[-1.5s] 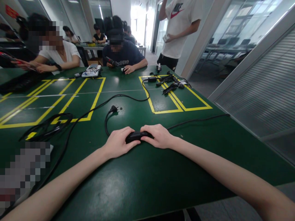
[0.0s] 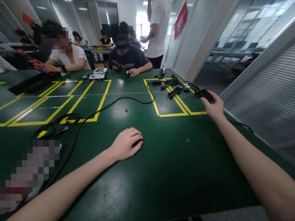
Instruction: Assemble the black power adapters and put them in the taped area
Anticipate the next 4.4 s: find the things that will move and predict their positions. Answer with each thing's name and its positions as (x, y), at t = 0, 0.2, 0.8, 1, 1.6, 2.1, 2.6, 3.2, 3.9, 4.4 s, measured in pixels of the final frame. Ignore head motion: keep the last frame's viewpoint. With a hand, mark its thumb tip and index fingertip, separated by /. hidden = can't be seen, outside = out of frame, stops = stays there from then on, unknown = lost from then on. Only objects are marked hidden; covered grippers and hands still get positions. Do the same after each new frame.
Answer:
black power adapter with cord and circuit board: (207, 96) (205, 99) (200, 106) (199, 108) (205, 104) (188, 109) (151, 140) (151, 135) (149, 134) (145, 134)
black plastic adapter top cover: (207, 95) (205, 97) (201, 103) hidden hidden hidden (149, 134) (146, 125) stops
left hand: (141, 143)/(141, 143) (141, 142)/(141, 143) (141, 142)/(141, 143) (141, 142)/(142, 143) (141, 143)/(141, 143) (141, 142)/(142, 143) (144, 148)/(145, 140) (142, 143)/(144, 133) (136, 137)/(138, 136) (134, 136)/(136, 134)

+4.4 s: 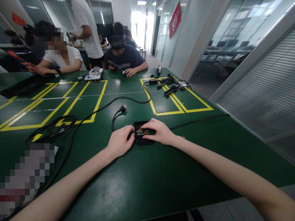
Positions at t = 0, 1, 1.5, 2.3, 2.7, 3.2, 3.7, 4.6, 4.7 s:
left hand: (131, 135)/(134, 133) (135, 138)/(134, 128) (132, 134)/(132, 134) (133, 140)/(135, 140) (133, 139)/(135, 138) (132, 137)/(134, 137) (132, 136)/(131, 139) (135, 138)/(132, 135) (136, 138)/(133, 132)
right hand: (142, 139)/(138, 131) (148, 138)/(144, 129) (153, 132)/(150, 132) (154, 137)/(152, 137) (153, 136)/(150, 136) (151, 133)/(148, 134) (150, 134)/(148, 134) (149, 131)/(148, 132) (149, 129)/(147, 128)

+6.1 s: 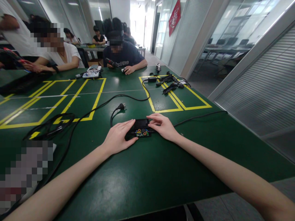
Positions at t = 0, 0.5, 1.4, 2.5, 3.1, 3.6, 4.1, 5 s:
black plastic adapter top cover: (141, 123) (141, 123) (142, 125) (141, 132) (140, 136) stops
left hand: (135, 138)/(135, 122) (134, 138)/(135, 122) (133, 138)/(135, 127) (135, 139)/(137, 132) (137, 142)/(136, 137) (138, 143)/(138, 135) (138, 142)/(139, 135) (140, 140)/(138, 139)
right hand: (147, 126)/(144, 120) (147, 127)/(144, 121) (147, 129)/(143, 122) (145, 139)/(138, 131) (142, 142)/(138, 135) (141, 143)/(138, 135) (141, 143)/(139, 135) (144, 143)/(138, 135)

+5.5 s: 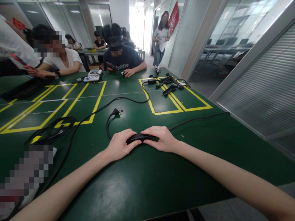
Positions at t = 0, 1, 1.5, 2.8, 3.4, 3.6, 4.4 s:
black power adapter with cord and circuit board: (141, 138) (143, 140) (142, 141) (204, 92) (194, 105) (193, 104) (197, 106)
black plastic adapter top cover: (141, 136) (142, 139) (140, 140) (203, 91) (194, 103) (193, 103) (197, 104)
left hand: (139, 142)/(136, 141) (139, 145)/(141, 133) (137, 145)/(140, 134) (134, 140)/(139, 133) (135, 140)/(139, 134) stops
right hand: (142, 143)/(139, 137) (143, 146)/(141, 138) (143, 147)/(140, 140) (196, 97)/(204, 95) (188, 109)/(193, 106) (190, 108)/(193, 106) (190, 108)/(197, 99)

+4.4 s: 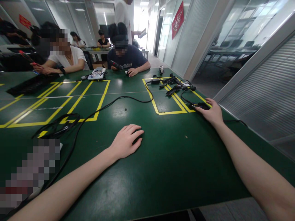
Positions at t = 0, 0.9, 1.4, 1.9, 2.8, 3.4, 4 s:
black power adapter with cord and circuit board: (201, 107) (188, 110) (147, 149) (148, 141) (146, 139) (144, 134) (147, 140)
black plastic adapter top cover: (202, 105) hidden hidden (145, 130) (143, 126) stops
left hand: (139, 139)/(143, 135) (139, 140)/(142, 138) (146, 155)/(141, 148) (146, 151)/(142, 132) (139, 138)/(139, 137) (137, 134)/(136, 132) (135, 137)/(134, 143)
right hand: (194, 109)/(201, 101) (181, 113)/(184, 110) (149, 155)/(142, 147) (148, 146)/(143, 139) (150, 144)/(145, 137) (148, 136)/(147, 129) (156, 138)/(156, 139)

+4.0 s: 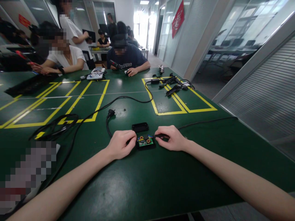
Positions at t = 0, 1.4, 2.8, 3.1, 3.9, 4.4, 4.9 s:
left hand: (133, 139)/(132, 145) (134, 141)/(135, 142) (136, 143)/(136, 139) (136, 142)/(134, 140) (132, 142)/(133, 142) (131, 142)/(133, 142) (132, 141)/(131, 144)
right hand: (155, 139)/(155, 140) (153, 142)/(148, 138) (150, 137)/(146, 136) (151, 138)/(146, 136) (151, 139)/(146, 135) (152, 138)/(149, 137) (152, 138)/(149, 140)

